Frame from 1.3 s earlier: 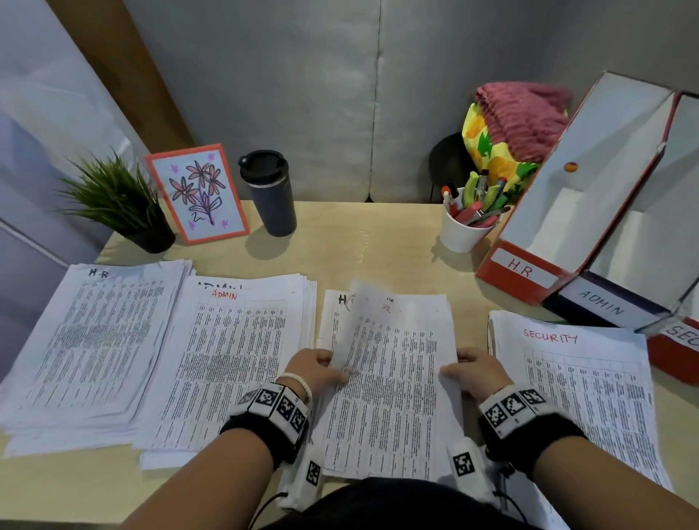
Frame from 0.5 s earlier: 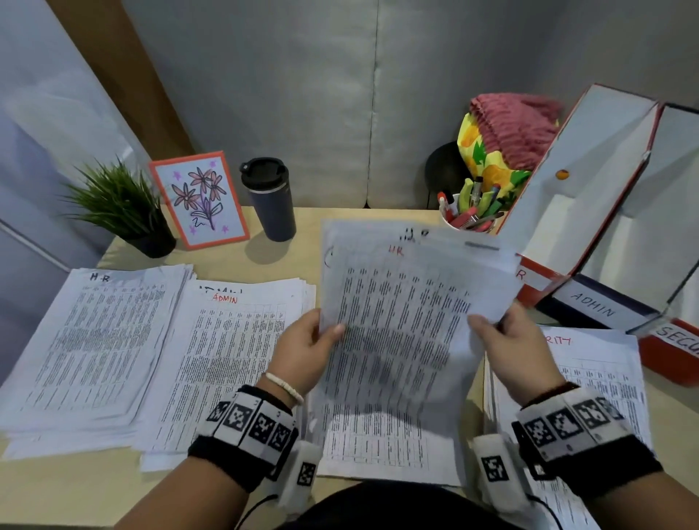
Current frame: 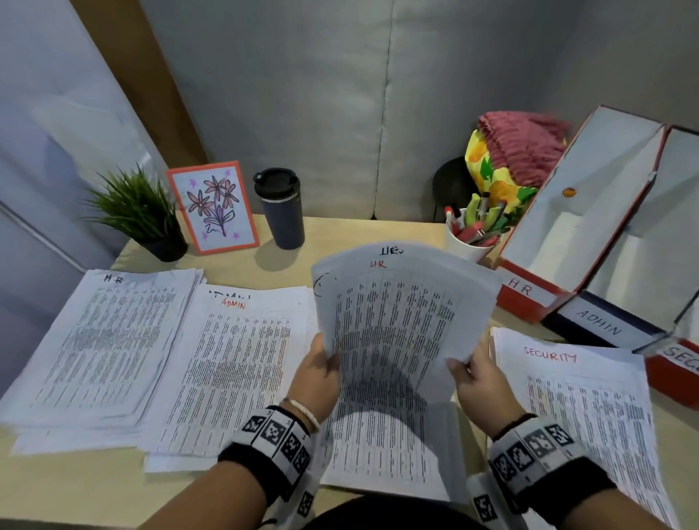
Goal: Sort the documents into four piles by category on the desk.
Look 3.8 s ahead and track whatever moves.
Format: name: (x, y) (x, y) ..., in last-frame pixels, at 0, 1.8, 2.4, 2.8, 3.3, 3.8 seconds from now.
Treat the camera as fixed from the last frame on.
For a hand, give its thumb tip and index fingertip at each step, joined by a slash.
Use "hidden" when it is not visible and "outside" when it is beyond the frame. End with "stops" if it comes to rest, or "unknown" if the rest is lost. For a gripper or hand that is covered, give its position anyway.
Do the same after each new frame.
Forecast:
printed sheets with red HR heading: (393, 350) hidden (98, 341) stops
printed sheet with black H.R heading: (391, 464) (391, 464) (391, 464) (403, 401) (490, 364) (397, 396)

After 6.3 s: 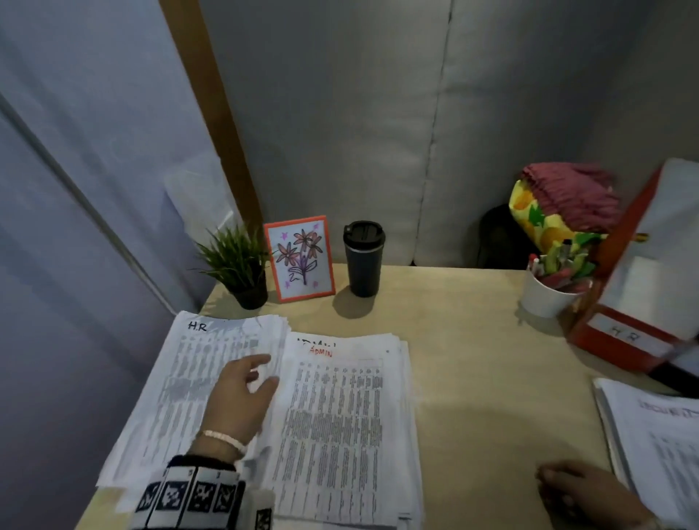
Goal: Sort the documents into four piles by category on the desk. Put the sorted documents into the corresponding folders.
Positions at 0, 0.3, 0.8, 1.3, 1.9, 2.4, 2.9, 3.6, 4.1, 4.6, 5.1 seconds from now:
ADMIN paper stack: (336, 428) (336, 428) (336, 428) (340, 424) (412, 365) (452, 390) (417, 343) (449, 363) (445, 384) (464, 308) (491, 276)

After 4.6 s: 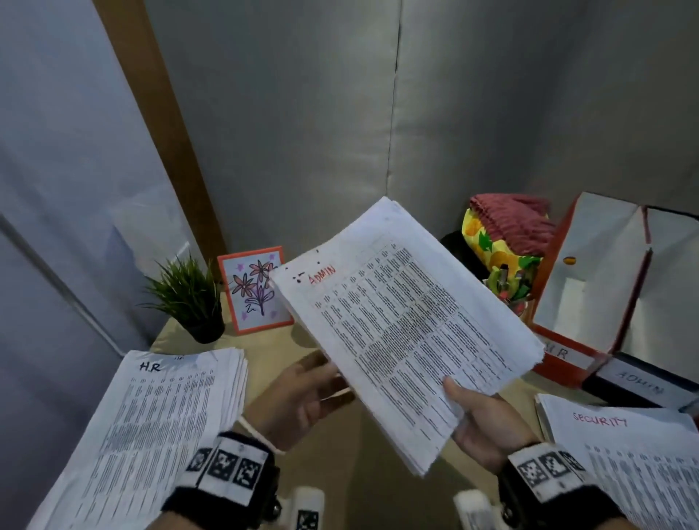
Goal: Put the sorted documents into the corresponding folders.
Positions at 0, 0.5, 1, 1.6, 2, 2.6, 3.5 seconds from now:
ADMIN paper stack: (404, 333) (421, 304) hidden hidden hidden (639, 324) (639, 324)
SECURITY paper stack: (633, 464) (633, 464) (633, 464) (633, 464) (633, 464) (633, 464) (559, 398)
left hand: (347, 370)/(356, 356) (412, 383)/(413, 364) unknown

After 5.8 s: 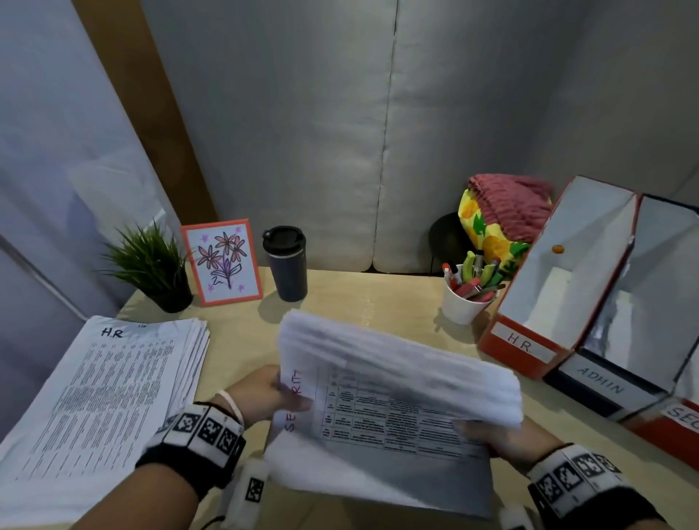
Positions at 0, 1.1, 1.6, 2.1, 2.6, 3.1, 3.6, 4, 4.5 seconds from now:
SECURITY paper stack: (388, 415) (505, 292) hidden hidden hidden hidden hidden hidden hidden
HR paper stack: (100, 413) (100, 413) (100, 413) (100, 413) (100, 413) (100, 413) (100, 413) (150, 409) (162, 428)
left hand: (319, 405)/(319, 392) (475, 346)/(484, 335) unknown
right hand: (451, 431)/(441, 404) (505, 360)/(498, 347) unknown

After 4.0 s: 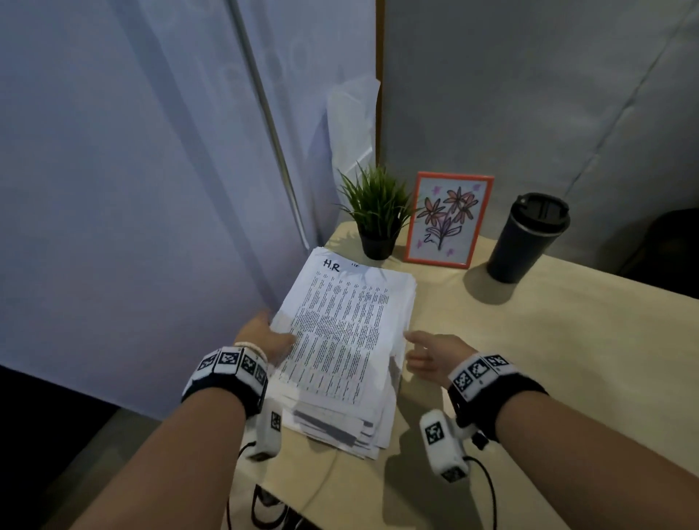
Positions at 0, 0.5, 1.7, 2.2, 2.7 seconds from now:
HR paper stack: (341, 344) (347, 363) (433, 304) (473, 376) (489, 386)
left hand: (295, 338)/(270, 318) (309, 351)/(297, 346) (412, 339)/(410, 326) (395, 352)/(394, 328) (426, 375)/(413, 344)
right hand: (402, 338)/(414, 344) (384, 352)/(403, 353) (487, 362)/(476, 348) (553, 394)/(550, 356) (569, 433)/(567, 390)

